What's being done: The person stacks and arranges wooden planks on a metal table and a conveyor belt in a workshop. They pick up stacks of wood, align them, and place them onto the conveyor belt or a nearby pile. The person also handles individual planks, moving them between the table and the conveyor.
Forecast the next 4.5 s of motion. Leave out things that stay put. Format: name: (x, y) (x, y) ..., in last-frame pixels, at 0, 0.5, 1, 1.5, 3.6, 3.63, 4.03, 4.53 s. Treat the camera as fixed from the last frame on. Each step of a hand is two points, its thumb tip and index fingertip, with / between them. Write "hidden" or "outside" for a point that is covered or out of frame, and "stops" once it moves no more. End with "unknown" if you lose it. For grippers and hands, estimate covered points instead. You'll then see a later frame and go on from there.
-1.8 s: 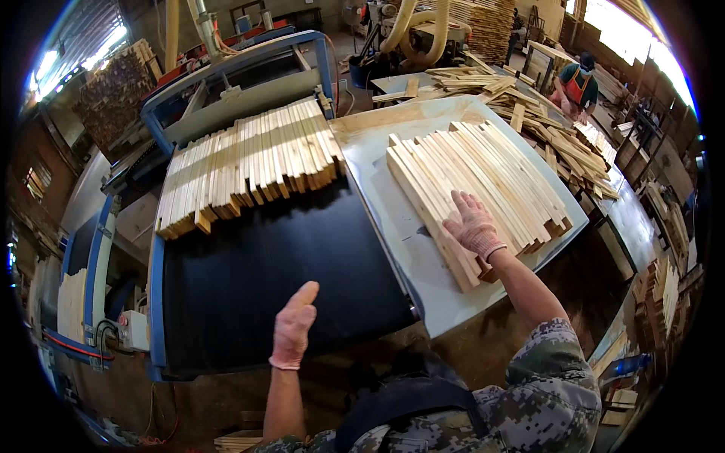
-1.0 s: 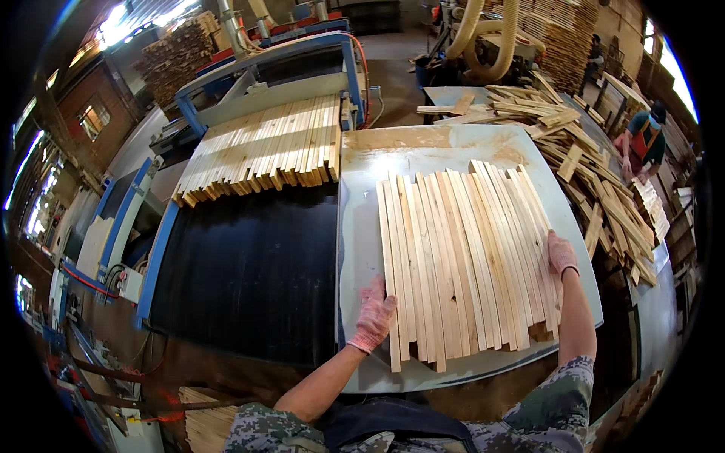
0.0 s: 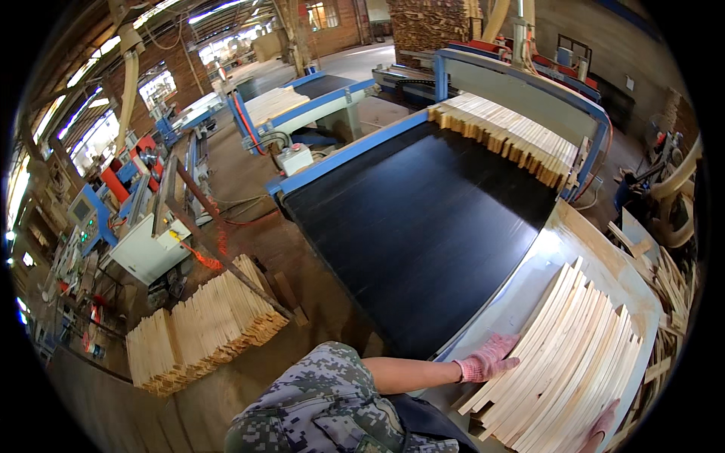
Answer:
bundle of pale wooden planks: (561, 368) (551, 366) (501, 324) (403, 224) (341, 192) stops
left hand: (518, 360)/(517, 335) (513, 358)/(514, 329) (461, 295)/(469, 270) (361, 211)/(365, 185) (237, 419)/(244, 423) (233, 415)/(241, 419) (191, 394)/(199, 397) (197, 416)/(206, 419)
right hand: (618, 396)/(602, 403) (609, 404)/(593, 411) (573, 381)/(559, 391) (476, 283)/(474, 298) (347, 376)/(348, 378) (331, 370)/(332, 372) (234, 340)/(242, 340) (207, 333)/(208, 335)

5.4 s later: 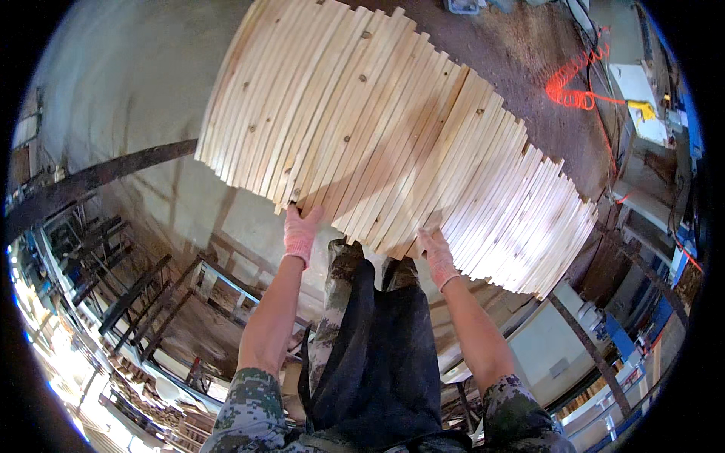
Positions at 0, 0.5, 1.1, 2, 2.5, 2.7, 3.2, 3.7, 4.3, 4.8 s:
bundle of pale wooden planks: (379, 153) (417, 149) (417, 150) (504, 257) (538, 390) (512, 423) outside (504, 450) (520, 421) (547, 411)
small bunch of a few wooden planks: hidden hidden hidden hidden hidden hidden hidden hidden (501, 436) (526, 420)
left hand: (321, 206)/(301, 202) (346, 241)/(325, 231) (361, 146)/(340, 132) (470, 381)/(461, 299) outside/(542, 432) outside outside outside/(532, 443) (539, 423)/(543, 412) (554, 415)/(565, 410)
right hand: (420, 233)/(426, 225) (450, 230)/(447, 227) (481, 159)/(469, 171) (528, 278)/(494, 274) (501, 411)/(508, 385) (473, 435)/(485, 418) outside outside (510, 439)/(504, 437) (533, 429)/(528, 426)

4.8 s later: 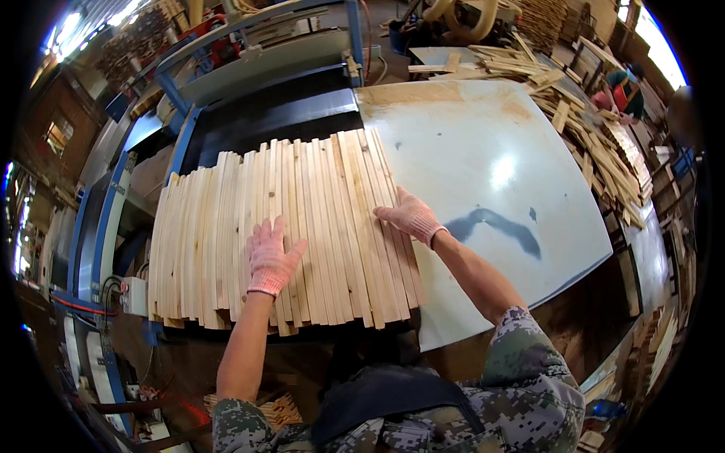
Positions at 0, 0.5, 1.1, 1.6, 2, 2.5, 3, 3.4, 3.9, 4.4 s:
bundle of pale wooden planks: (328, 226) (339, 230) (320, 223) (323, 201) (312, 111) stops
small bunch of a few wooden planks: (394, 215) (426, 214) (449, 221) stops
left hand: (304, 244)/(279, 219) (299, 254)/(278, 228) (151, 285)/(127, 286) (137, 293)/(126, 289) (268, 358)/(275, 359) (303, 387)/(302, 382) (297, 346)/(302, 349) (338, 442)/(334, 445) outside outside
right hand: (379, 211)/(396, 198) (421, 201)/(428, 199) (401, 214)/(412, 189) (389, 200)/(400, 194) (389, 237)/(399, 224) (394, 384)/(397, 383) (427, 395)/(429, 394) (443, 410)/(444, 414) (409, 402)/(413, 402) outside

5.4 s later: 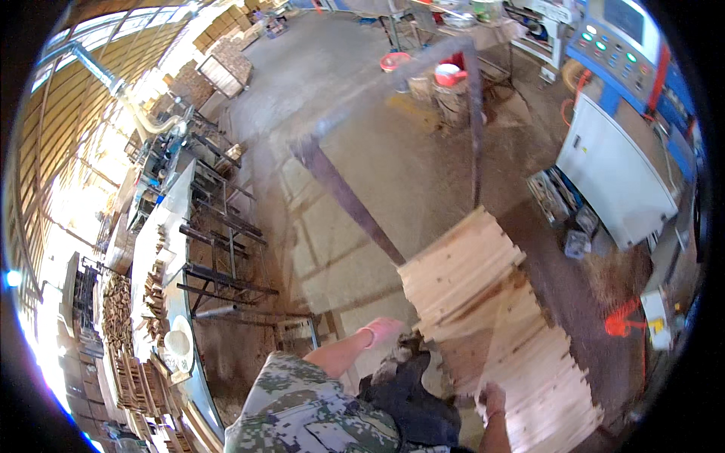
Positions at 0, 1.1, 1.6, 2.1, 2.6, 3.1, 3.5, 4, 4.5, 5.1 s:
narrower bundle of pale wooden planks: (459, 266) (465, 261) (476, 270) (507, 321) outside hidden hidden hidden hidden hidden
left hand: (397, 331)/(402, 328) (441, 235)/(436, 238) (451, 265)/(449, 243) (437, 330)/(458, 284) outside/(465, 449) unknown
right hand: (490, 382)/(487, 389) (475, 280)/(479, 297) (488, 303)/(477, 308) (504, 365)/(500, 357) outside outside unknown

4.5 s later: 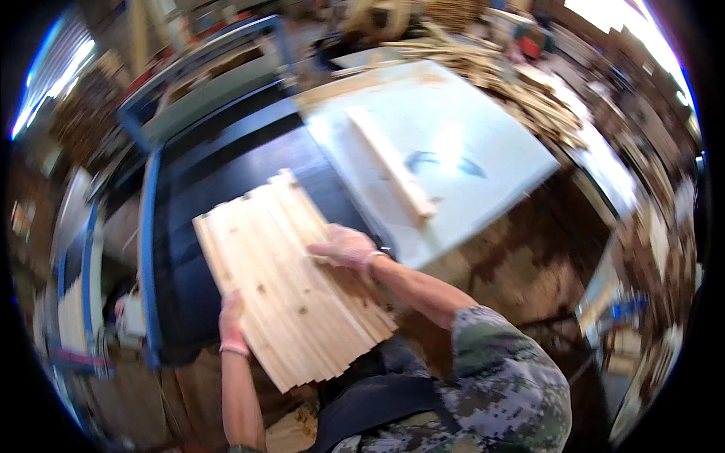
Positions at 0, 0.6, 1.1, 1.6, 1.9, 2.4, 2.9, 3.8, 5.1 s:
narrower bundle of pale wooden planks: (289, 281) (204, 264) (166, 280) (171, 290) (171, 290) hidden hidden hidden hidden
wide bundle of pale wooden planks: (274, 429) (274, 429) (274, 429) (274, 429) (274, 429) (274, 429) (274, 429) (295, 444) (301, 439)
left hand: (234, 295)/(242, 289) (189, 259)/(168, 257) (167, 278)/(156, 273) (350, 450)/(359, 446) (447, 442)/(454, 439) outside outside outside outside
right hand: (310, 251)/(329, 244) (221, 235)/(236, 223) (206, 248)/(210, 247) (281, 337)/(266, 322) (358, 373)/(353, 367) (350, 413)/(345, 410) (311, 409)/(313, 403) (308, 409)/(311, 407) (323, 407)/(322, 408)

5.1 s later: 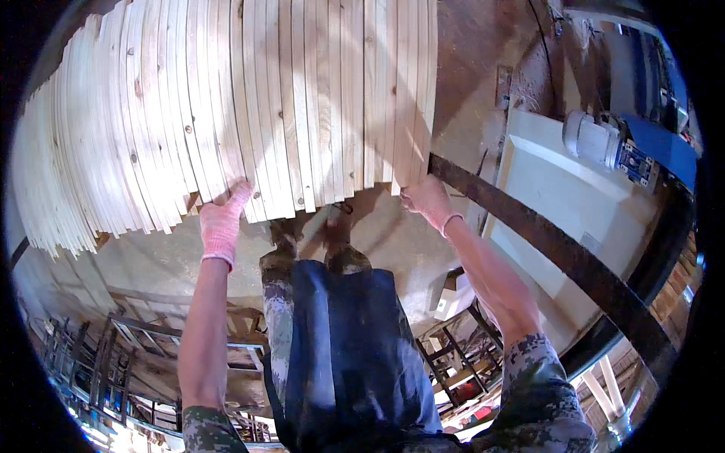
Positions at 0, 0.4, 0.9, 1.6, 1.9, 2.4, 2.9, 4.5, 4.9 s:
wide bundle of pale wooden planks: (328, 96) (328, 127) (327, 139) (319, 108) (317, 136) (318, 148) (318, 166) outside (584, 431)
left hand: (249, 188)/(235, 202) (243, 165)/(228, 177) (253, 164)/(231, 177) (228, 175)/(230, 187) (243, 231)/(242, 234) (227, 201)/(227, 198) (229, 220)/(231, 215) outside outside
right hand: (403, 194)/(403, 192) (404, 171)/(404, 170) (416, 165)/(415, 166) (403, 166)/(404, 165) (410, 223)/(407, 220) (410, 187)/(403, 181) (412, 201)/(406, 194) (510, 441)/(518, 403) (552, 449)/(577, 421)

